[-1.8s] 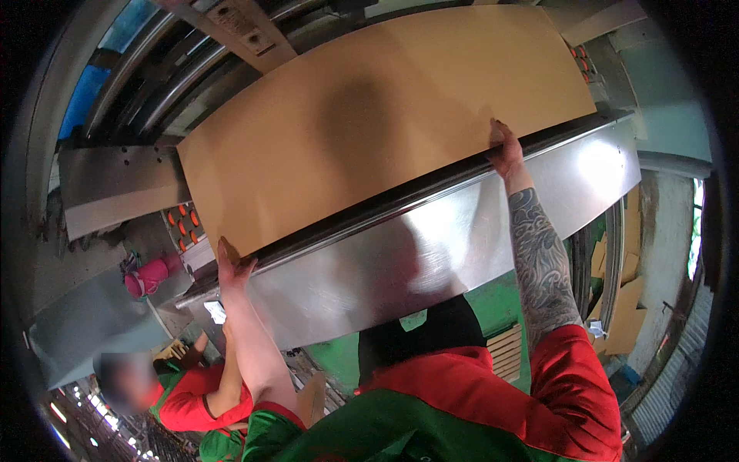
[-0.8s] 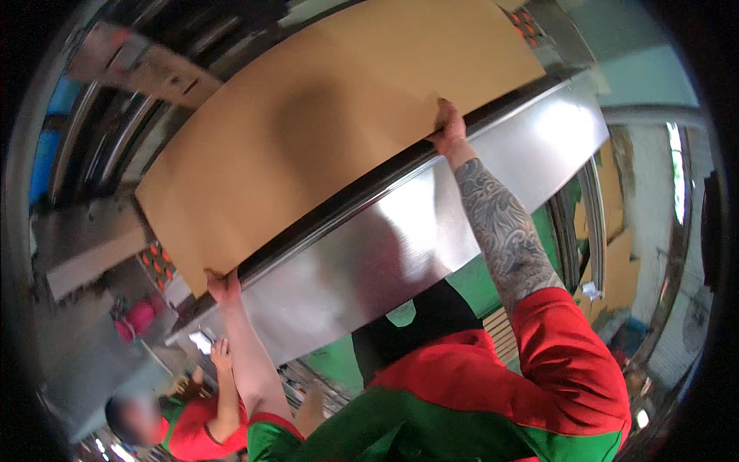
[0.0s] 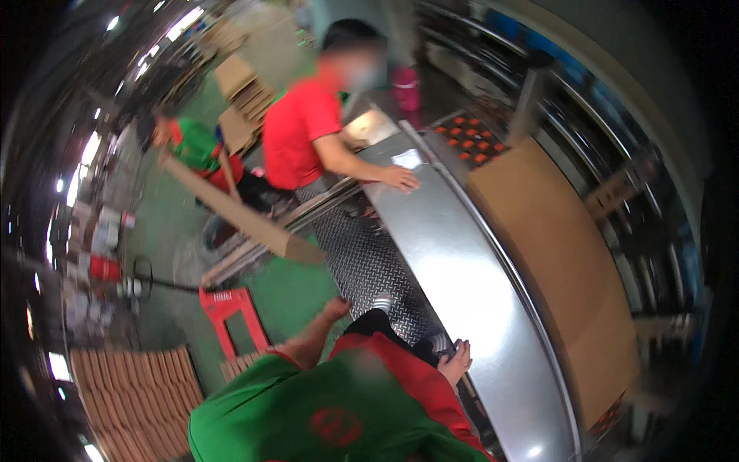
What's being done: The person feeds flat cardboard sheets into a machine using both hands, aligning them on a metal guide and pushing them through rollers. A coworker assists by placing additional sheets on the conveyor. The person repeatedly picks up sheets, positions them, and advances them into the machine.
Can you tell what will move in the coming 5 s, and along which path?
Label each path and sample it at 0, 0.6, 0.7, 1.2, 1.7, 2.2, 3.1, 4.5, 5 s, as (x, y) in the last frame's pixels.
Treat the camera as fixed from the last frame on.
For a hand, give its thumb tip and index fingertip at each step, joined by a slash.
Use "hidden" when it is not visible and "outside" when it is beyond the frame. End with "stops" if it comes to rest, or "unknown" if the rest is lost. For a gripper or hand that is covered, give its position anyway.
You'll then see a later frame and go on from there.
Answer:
stack of brown cardboard sheets: (237, 214) (234, 205) (237, 204) (243, 211) (280, 240) (397, 328) (448, 382) (479, 260) (481, 259)
left hand: (352, 304)/(347, 304) (327, 317)/(331, 325) (322, 318)/(328, 325) (277, 273)/(296, 274) (261, 243)/(280, 226) (300, 328)/(321, 312) (400, 377)/(397, 364) (375, 131)/(415, 137) (388, 136)/(427, 142)
right hand: (448, 355)/(464, 340) (272, 225)/(276, 188) (260, 216)/(268, 181) (271, 216)/(275, 193) (306, 292)/(309, 234) (515, 411)/(554, 374) (541, 410)/(544, 412) (546, 442)/(593, 424) (547, 430)/(592, 411)

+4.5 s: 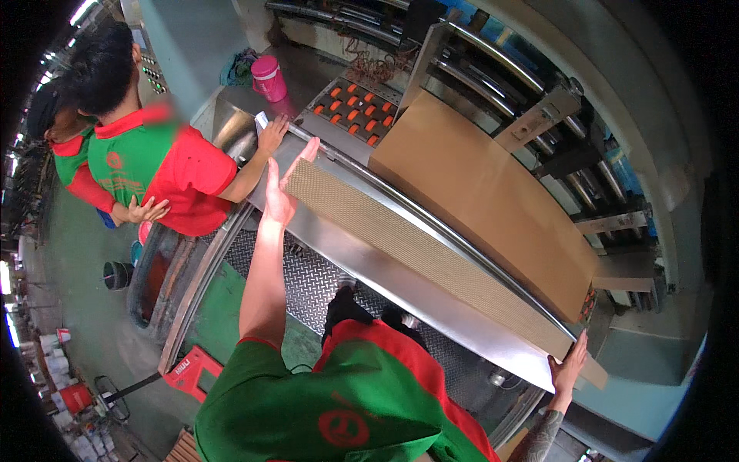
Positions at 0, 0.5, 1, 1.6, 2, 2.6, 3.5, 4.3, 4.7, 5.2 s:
stack of brown cardboard sheets: (433, 256) (437, 256) (438, 244) (438, 238) (456, 241) (455, 247) (457, 243) (461, 239) (457, 240) (442, 246)
left hand: (264, 158)/(310, 144) (283, 161)/(327, 147) (299, 164)/(333, 147) (328, 161)/(348, 152) (280, 143)/(323, 122) (279, 138)/(325, 117) (284, 145)/(330, 126) unknown
right hand: (552, 358)/(585, 330) (547, 350)/(579, 322) (548, 346)/(581, 318) (552, 256)/(557, 251) (542, 263)/(546, 259) (542, 267)/(546, 263) stops

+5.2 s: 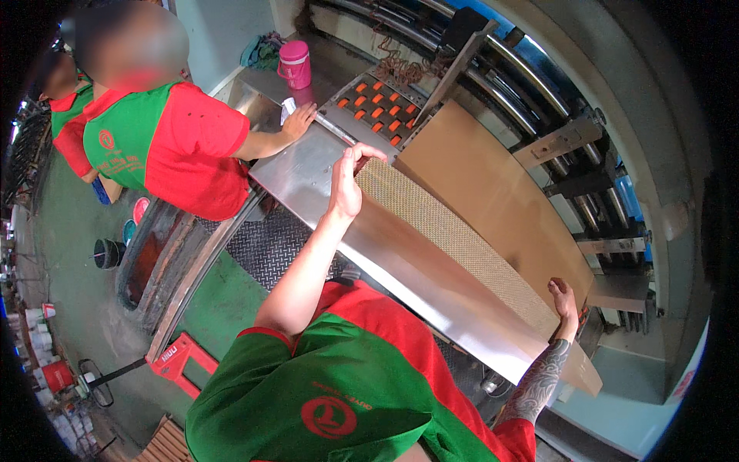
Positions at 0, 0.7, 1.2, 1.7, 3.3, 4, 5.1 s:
stack of brown cardboard sheets: (468, 254) (469, 254) (473, 252) (473, 254) (473, 253) (471, 254) (487, 261)
left hand: (345, 148)/(383, 160) (363, 142)/(387, 158) (368, 143)/(388, 157) (370, 146)/(386, 157) (373, 146)/(388, 157) (374, 151)/(387, 160) (424, 183)/(417, 171)

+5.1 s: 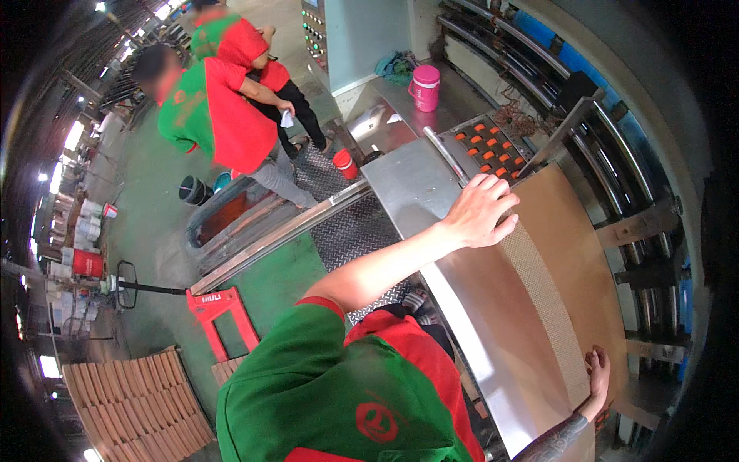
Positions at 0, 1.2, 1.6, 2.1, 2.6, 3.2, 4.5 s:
stack of brown cardboard sheets: (543, 318) (536, 316) (517, 344) (520, 344) (530, 330) (556, 361) (550, 389)
left hand: (512, 219)/(509, 207) (524, 233)/(516, 214) (503, 260)/(511, 231) (508, 257)/(506, 237) (502, 234)/(500, 215) (504, 218)/(500, 206) (548, 285)/(544, 277)
right hand: (594, 352)/(593, 348) (597, 352)/(592, 356) (593, 367)/(585, 373) (594, 369)/(584, 375) (578, 354)/(576, 358) (584, 344)/(590, 341) (586, 312)/(584, 313)

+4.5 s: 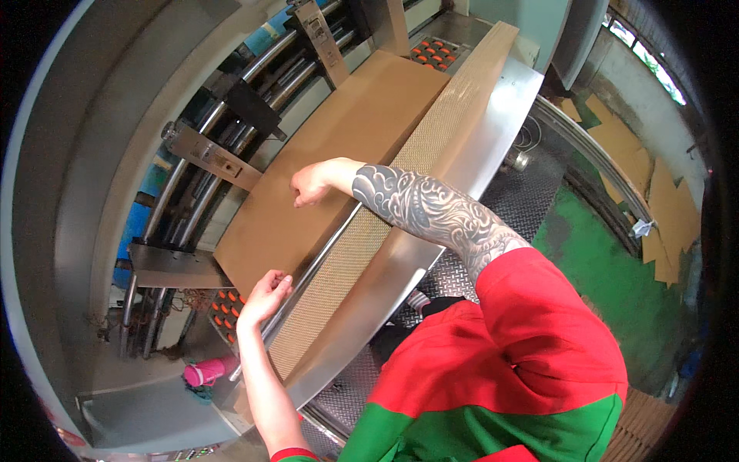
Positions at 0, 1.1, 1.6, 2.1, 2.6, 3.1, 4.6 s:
right hand: (297, 209)/(304, 201) (305, 217)/(311, 208) (303, 217)/(311, 208) (307, 216)/(314, 207) (309, 215)/(316, 205) (308, 216)/(316, 206) (314, 208)/(318, 201)

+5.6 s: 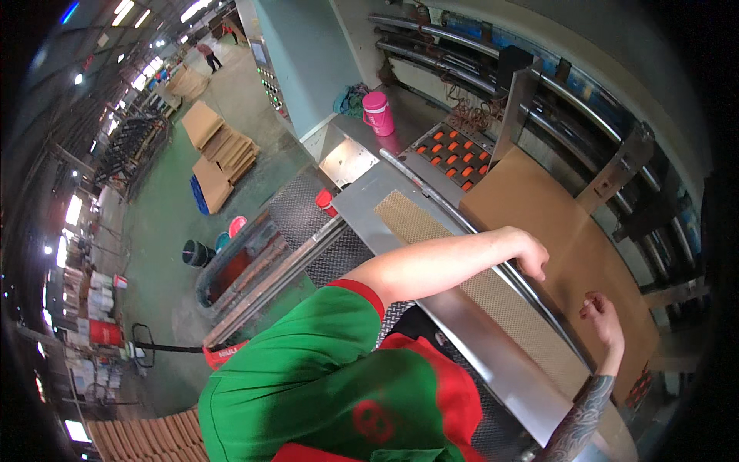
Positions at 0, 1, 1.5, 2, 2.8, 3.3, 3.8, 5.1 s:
stack of brown cardboard sheets: (508, 306) (508, 306) (502, 328) (499, 335) (504, 330) (512, 313) (502, 312) (503, 318)
left hand: (537, 284)/(534, 271) (412, 174)/(418, 171) (410, 210)/(418, 205) (405, 247)/(423, 206) (411, 268)/(431, 216) (420, 265)/(434, 219) (416, 265)/(424, 216) (411, 265)/(427, 223)
right hand: (585, 303)/(585, 299) (575, 304)/(579, 307) (567, 313)/(580, 296) (489, 336)/(524, 298) (491, 334)/(529, 294) (498, 327)/(537, 291) (484, 323)/(524, 287) (479, 321)/(518, 285)

